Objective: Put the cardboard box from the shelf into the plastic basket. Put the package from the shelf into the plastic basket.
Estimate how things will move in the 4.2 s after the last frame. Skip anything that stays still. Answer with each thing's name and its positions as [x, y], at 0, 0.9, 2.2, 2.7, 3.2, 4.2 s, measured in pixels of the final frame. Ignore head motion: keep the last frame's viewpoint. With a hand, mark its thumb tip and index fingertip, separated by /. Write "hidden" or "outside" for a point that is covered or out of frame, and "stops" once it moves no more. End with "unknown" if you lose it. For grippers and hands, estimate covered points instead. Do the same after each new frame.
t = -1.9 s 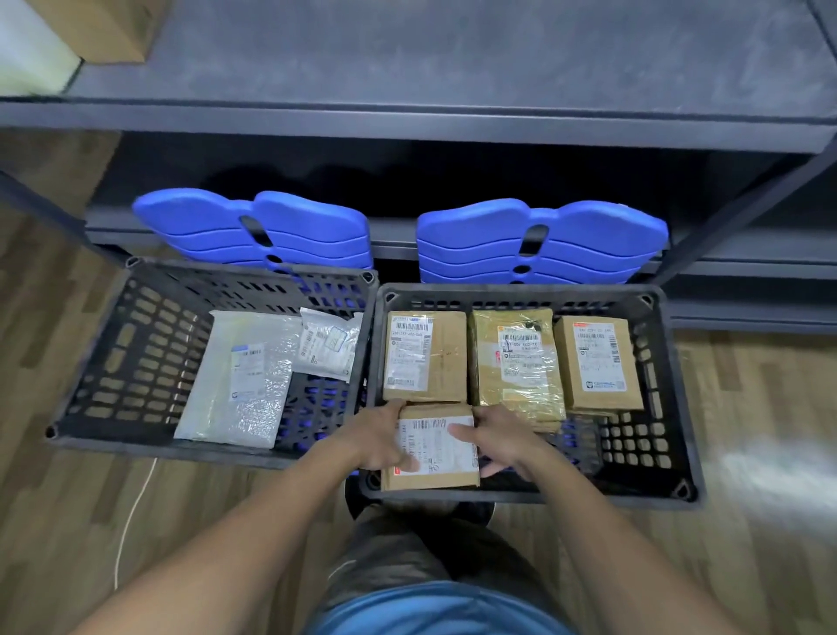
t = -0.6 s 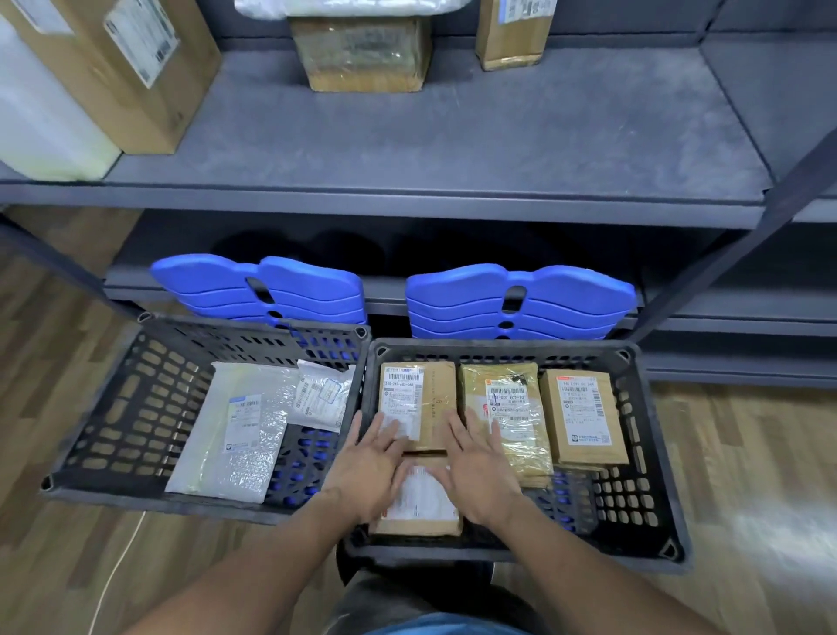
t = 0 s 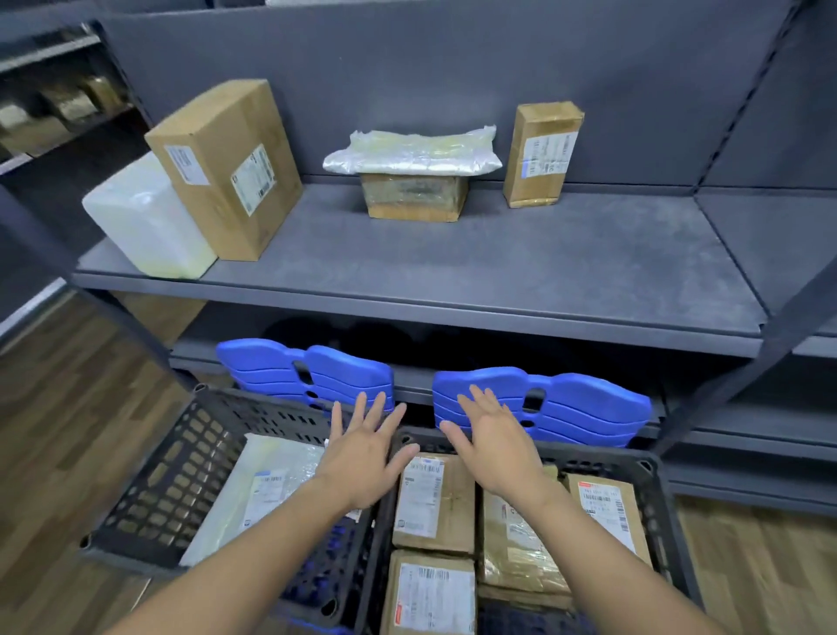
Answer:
large shiny white plastic package: [413, 153] [415, 154] [335, 243] [387, 199] [370, 246] [330, 282]
left hand: [418, 444]/[401, 400] [361, 162]/[354, 168] [285, 261]/[293, 244] [329, 258]/[343, 271] [299, 266]/[294, 247] [307, 279]/[317, 262]
right hand: [444, 421]/[459, 391] [460, 165]/[475, 174] [370, 303]/[392, 233] [368, 214]/[367, 213] [418, 260]/[429, 253] [355, 293]/[357, 285]

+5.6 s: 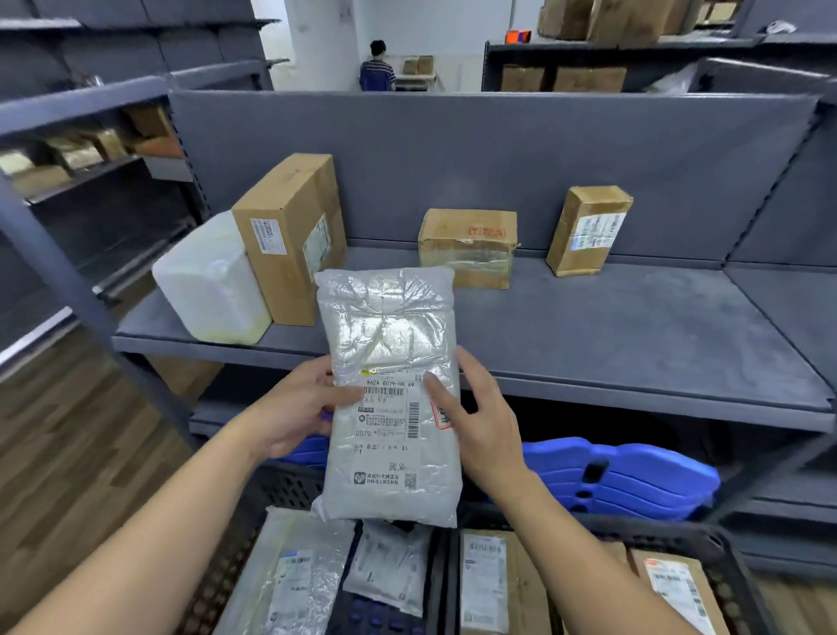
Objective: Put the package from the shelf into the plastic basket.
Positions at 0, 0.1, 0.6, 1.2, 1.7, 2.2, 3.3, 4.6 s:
large shiny white plastic package: [390, 393] [389, 399] [408, 364] [440, 334] [412, 315] [391, 311] [396, 346] [314, 386]
left hand: [364, 394]/[375, 372] [364, 400]/[376, 377] [334, 329]/[363, 355] [358, 352]/[368, 348] [345, 341]/[347, 326] [353, 325]/[354, 307] [358, 340]/[342, 270] [254, 381]/[258, 345]
right hand: [415, 409]/[418, 365] [437, 400]/[421, 375] [441, 370]/[445, 347] [430, 358]/[431, 359] [432, 360]/[483, 381] [428, 363]/[423, 322] [419, 370]/[418, 353] [390, 412]/[400, 394]

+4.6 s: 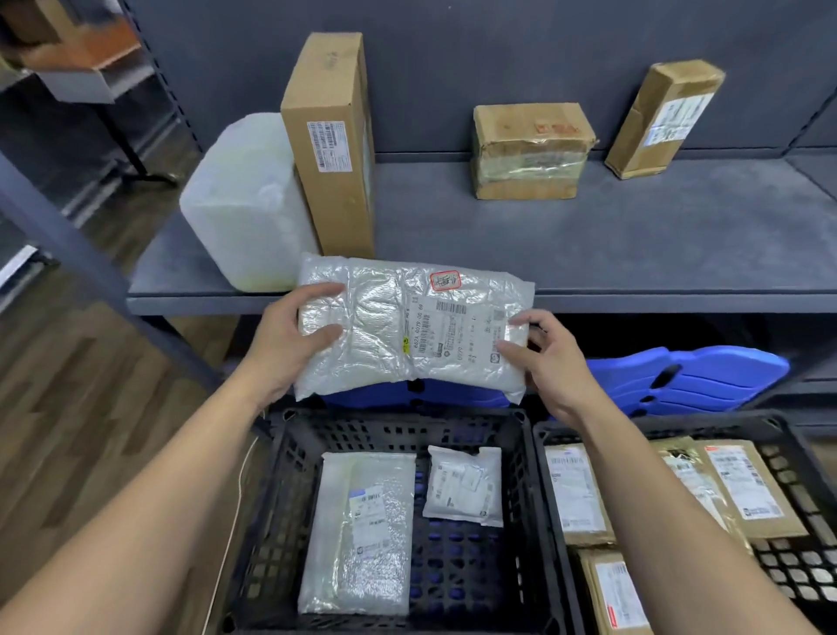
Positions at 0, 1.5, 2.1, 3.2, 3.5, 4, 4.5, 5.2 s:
large shiny white plastic package: [413, 329] [431, 558] [429, 566] [433, 564] stops
small white plastic pouch: [464, 484] [464, 484] [464, 484] [457, 498] [422, 463] [403, 489] [407, 479] [409, 482]
left hand: [341, 331]/[344, 288] [395, 578]/[391, 514] [392, 577]/[422, 546] [438, 518]/[435, 492] [405, 485]/[389, 492] [387, 522]/[379, 518] [408, 509]/[387, 465] [424, 519]/[409, 474]
right hand: [500, 346]/[510, 326] [476, 578]/[454, 543] [475, 615]/[473, 575] [458, 575]/[473, 537] [461, 576]/[472, 528] [466, 569]/[471, 533] [478, 572]/[468, 528] [467, 562]/[467, 521]

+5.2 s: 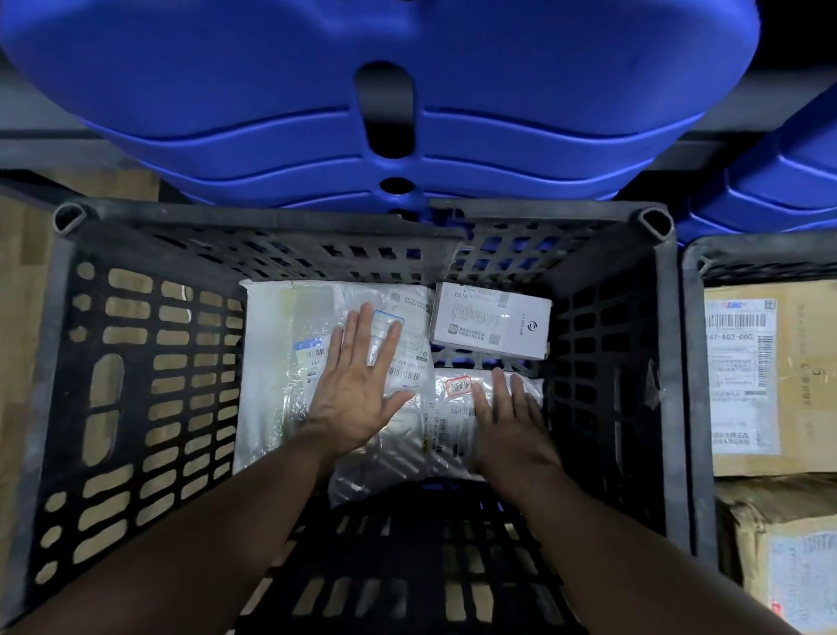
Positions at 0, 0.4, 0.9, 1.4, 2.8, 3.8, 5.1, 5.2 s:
large shiny white plastic package: [432, 429] [433, 430] [433, 432] [431, 435] [433, 455] [405, 425] [354, 410] [354, 410]
small white plastic pouch: [386, 343] [388, 340] [379, 338] [381, 340] [458, 393] [487, 418] [482, 428] [481, 440]
left hand: [414, 383]/[390, 317] [420, 382]/[389, 316] [431, 395]/[411, 330] [435, 400]/[419, 334] [430, 405]/[403, 396] [396, 411]/[371, 361] [469, 419]/[460, 368] [461, 403]/[438, 354]
right hand: [478, 435]/[481, 378] [470, 434]/[474, 375] [491, 448]/[477, 385] [458, 466]/[471, 391] [540, 415]/[543, 403] [506, 435]/[508, 369] [488, 407]/[511, 372] [488, 388]/[520, 350]

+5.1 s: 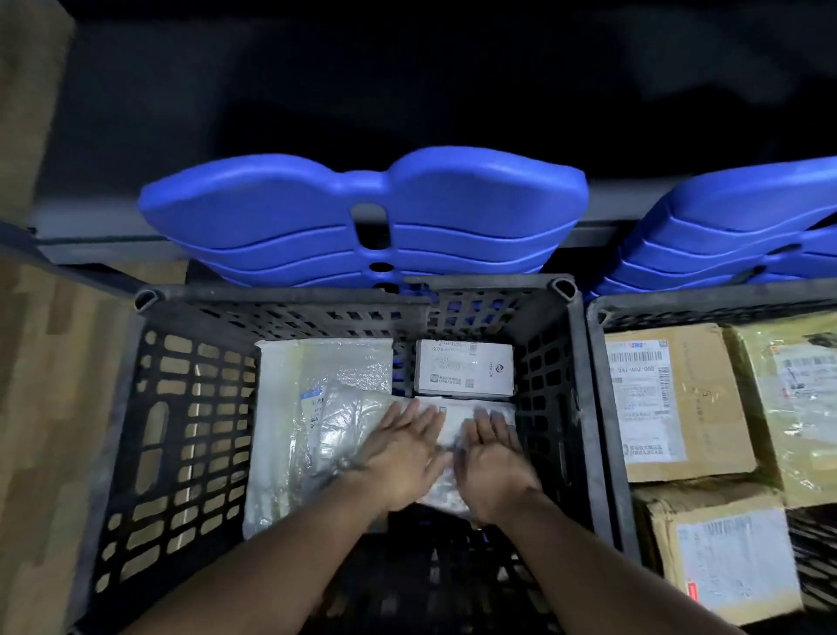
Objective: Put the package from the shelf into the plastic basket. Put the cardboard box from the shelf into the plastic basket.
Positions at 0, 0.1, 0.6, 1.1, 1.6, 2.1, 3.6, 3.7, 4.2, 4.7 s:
left hand: [449, 450]/[441, 407] [439, 433]/[421, 395] [378, 414]/[327, 304] unknown
right hand: [465, 439]/[485, 409] [461, 420]/[488, 389] [495, 423]/[507, 299] [397, 223]/[458, 148] outside unknown

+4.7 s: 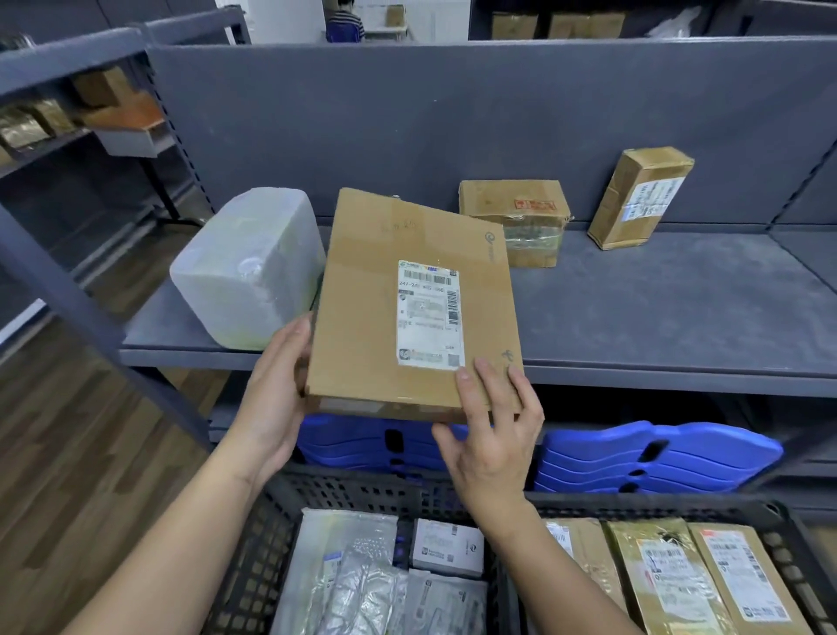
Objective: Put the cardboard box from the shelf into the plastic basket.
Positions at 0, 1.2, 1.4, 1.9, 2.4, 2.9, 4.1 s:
large flat cardboard box: [413, 306] [415, 350] [408, 342] [441, 283] [423, 363] [431, 324] [400, 331]
left hand: [301, 322]/[321, 314] [330, 329]/[353, 343] [324, 327]/[341, 361] [277, 291]/[334, 306] [327, 339]/[318, 297] [327, 346]/[321, 333] [285, 281]/[299, 262]
right hand: [447, 411]/[466, 368] [502, 382]/[486, 364] [498, 375]/[485, 359] [554, 320]/[520, 319] [516, 346]/[499, 325] [498, 359]/[537, 337] [528, 361]/[504, 348]

